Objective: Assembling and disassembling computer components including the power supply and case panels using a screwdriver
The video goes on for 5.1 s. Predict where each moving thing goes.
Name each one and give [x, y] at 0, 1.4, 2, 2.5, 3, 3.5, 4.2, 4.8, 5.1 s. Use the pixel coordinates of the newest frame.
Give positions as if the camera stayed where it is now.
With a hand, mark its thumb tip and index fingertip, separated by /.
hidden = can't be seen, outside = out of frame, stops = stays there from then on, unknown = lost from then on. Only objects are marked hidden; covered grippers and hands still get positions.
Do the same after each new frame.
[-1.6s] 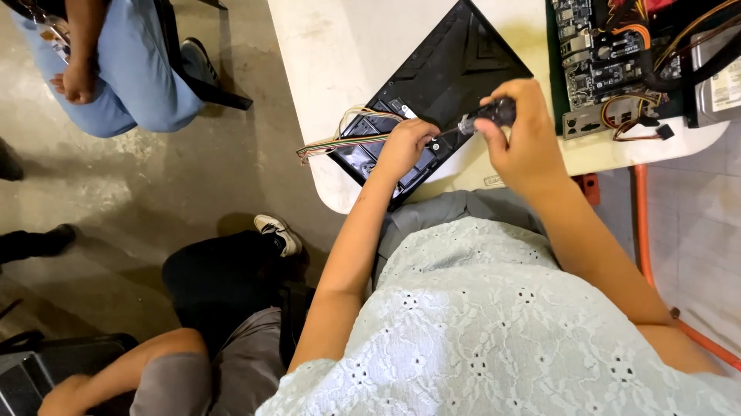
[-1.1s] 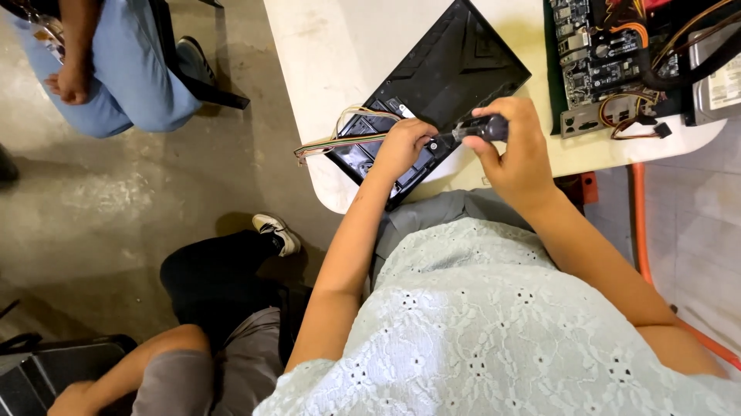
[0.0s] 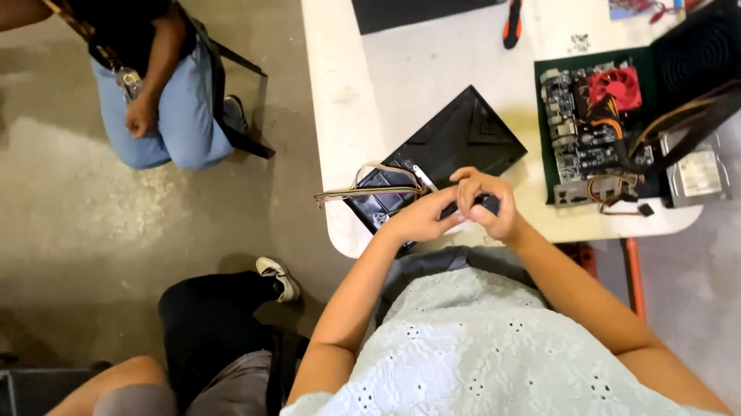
black-handled screwdriver: [472, 203] [458, 188] [451, 192] [450, 198] [444, 191] hidden hidden [456, 180] [461, 172]
left hand: [466, 220]/[469, 203] [478, 211]/[478, 155] [472, 195]/[458, 185] [479, 216]/[473, 185] [467, 207]/[472, 187] [476, 206]/[475, 172] [481, 200]/[464, 170] [472, 194]/[461, 169] [457, 192]/[460, 158]
right hand: [470, 215]/[467, 212] [465, 188]/[472, 182] [461, 203]/[470, 190] [464, 207]/[460, 194] [469, 211]/[463, 209] [475, 203]/[449, 184] [458, 200]/[460, 183] [451, 197]/[465, 169] [462, 194]/[458, 150]

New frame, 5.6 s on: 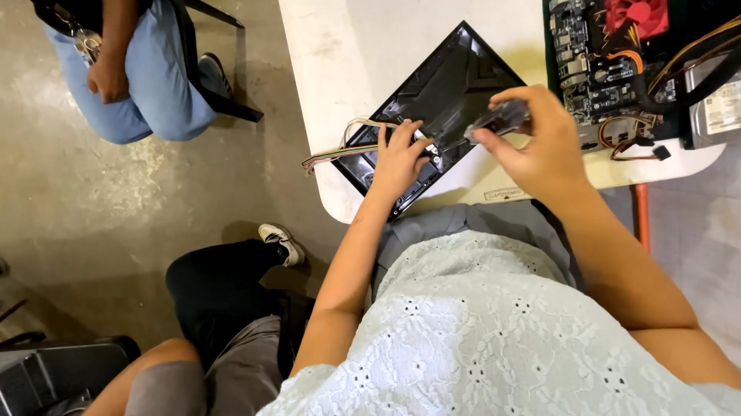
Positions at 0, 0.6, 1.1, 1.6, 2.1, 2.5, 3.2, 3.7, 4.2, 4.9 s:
black-handled screwdriver: [492, 121] [573, 127] [726, 183] [644, 173] [666, 162] [643, 178] [541, 185] [557, 181] [542, 180] [560, 173]
black computer case front panel with wires: [430, 118] [430, 118] [430, 118] [430, 118] [430, 118] [434, 122] [399, 86] [429, 118] [424, 125] [434, 133]
left hand: [428, 163]/[431, 144] [437, 145]/[436, 145] [538, 19]/[546, 14] outside [478, 116]/[481, 112] [411, 152]/[411, 122] [401, 96]/[383, 98] [438, 110]/[418, 126] [397, 95]/[401, 92] [380, 78]/[381, 69]
right hand: [474, 135]/[496, 103] [567, 127]/[602, 101] [735, 172]/outside [657, 178]/[678, 168] [673, 165]/[696, 158] [655, 178]/[685, 169] [539, 193]/[558, 173] [552, 189]/[576, 174] [538, 189]/[563, 171] [557, 182]/[575, 168]

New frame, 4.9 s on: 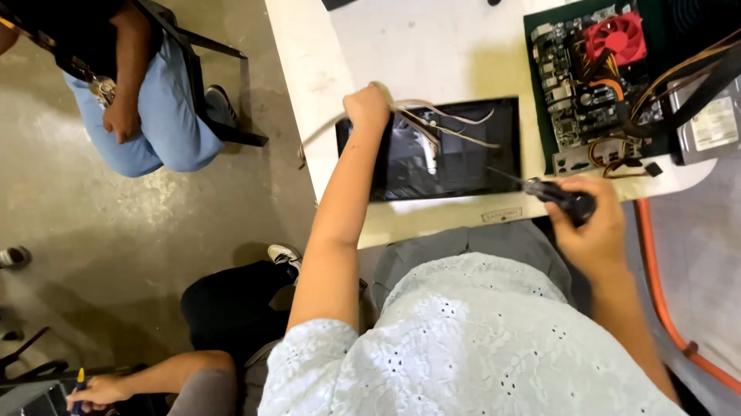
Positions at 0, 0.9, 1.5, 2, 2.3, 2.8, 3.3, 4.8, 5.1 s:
black-handled screwdriver: [551, 193] [554, 192] [512, 190] [503, 195] [501, 201] [495, 198] [492, 188] [480, 226] [490, 212]
black computer case front panel with wires: [431, 150] [448, 160] stops
left hand: [375, 102]/[375, 92] [430, 73]/[444, 60] [444, 184]/[451, 168] [452, 183]/[453, 172] stops
right hand: [549, 201]/[565, 188] [551, 200]/[566, 186] [512, 201]/[534, 186] [499, 205]/[517, 191] [497, 210]/[516, 196] [490, 208]/[506, 192] [481, 194]/[507, 178] [473, 239]/[474, 224] [482, 223]/[491, 207]

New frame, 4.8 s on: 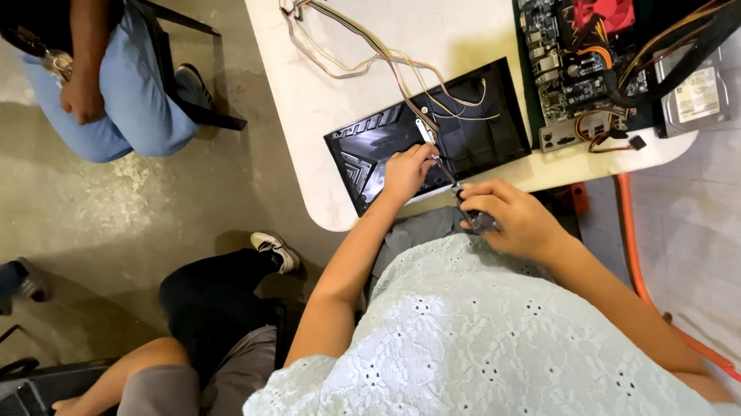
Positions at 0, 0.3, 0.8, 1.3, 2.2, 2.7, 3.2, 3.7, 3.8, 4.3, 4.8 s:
black-handled screwdriver: [468, 205] [479, 190] [470, 180] [462, 180] [448, 176] [454, 163] [461, 179] [456, 184] [455, 185] [451, 190] [467, 187]
left hand: [436, 162]/[436, 154] [437, 161]/[436, 154] [436, 169]/[438, 155] [437, 179]/[439, 144] [466, 197]/[462, 162] [482, 171]/[449, 161] [478, 215]/[483, 182] [468, 198]/[481, 182] [471, 204]/[481, 187] [478, 199]/[446, 191] [461, 204]/[480, 169]
right hand: [461, 217]/[462, 202] [470, 201]/[480, 185] [464, 192]/[479, 175] [459, 198]/[448, 185] [457, 185]/[433, 148] [452, 164]/[460, 152] [444, 180]/[442, 166] [447, 199]/[441, 167] [447, 199]/[443, 158] [453, 197]/[439, 170] [457, 185]/[453, 164]

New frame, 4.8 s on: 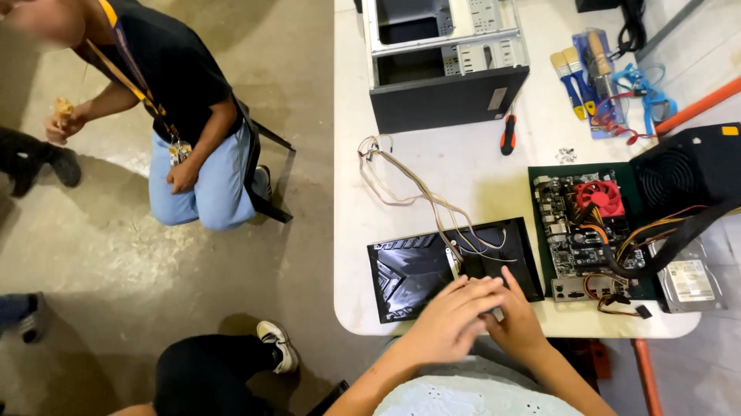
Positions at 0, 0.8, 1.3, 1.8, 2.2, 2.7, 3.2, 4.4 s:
black-handled screwdriver: [489, 313] [492, 303] [483, 298] [495, 309] [497, 312] [479, 307] [481, 295] [475, 301]
left hand: [483, 325]/[502, 297] [515, 338]/[504, 296] [502, 321]/[505, 299] [520, 323]/[494, 304] [500, 332]/[519, 295] [491, 322]/[481, 301] [492, 316]/[493, 284] [496, 325]/[477, 289]
right hand: [479, 311]/[477, 292] [487, 313]/[507, 286] [488, 307]/[493, 280] [487, 309]/[496, 292] [488, 310]/[495, 284] [488, 319]/[470, 284] [483, 306]/[476, 281] [464, 320]/[466, 284]

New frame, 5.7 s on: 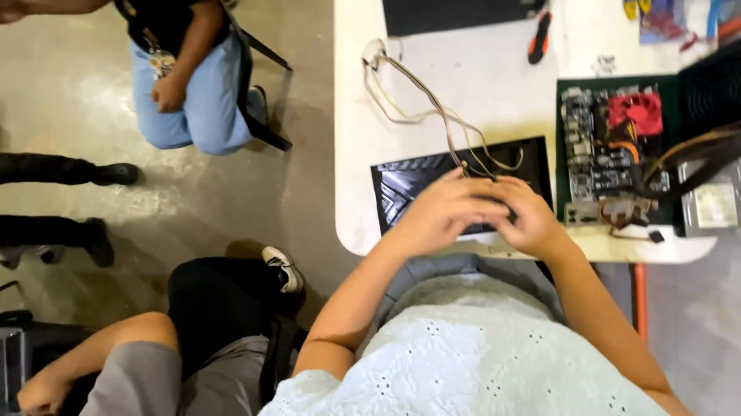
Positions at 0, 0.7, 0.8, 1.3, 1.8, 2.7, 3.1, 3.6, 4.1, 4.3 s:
black-handled screwdriver: [492, 206] [506, 193] [507, 195] [504, 203] [497, 210] [501, 210] [500, 209] [508, 203] [516, 207] [514, 203]
left hand: [486, 217]/[504, 209] [460, 205]/[459, 193] [459, 219]/[459, 205] [463, 219]/[460, 214] stops
right hand: [487, 214]/[485, 191] [502, 205]/[510, 170] [512, 207]/[523, 164] [499, 210]/[508, 189] [497, 226]/[503, 200] [503, 223]/[505, 200] [509, 228]/[498, 200] [497, 210]/[519, 185] [501, 210]/[538, 190] [500, 202]/[520, 190]

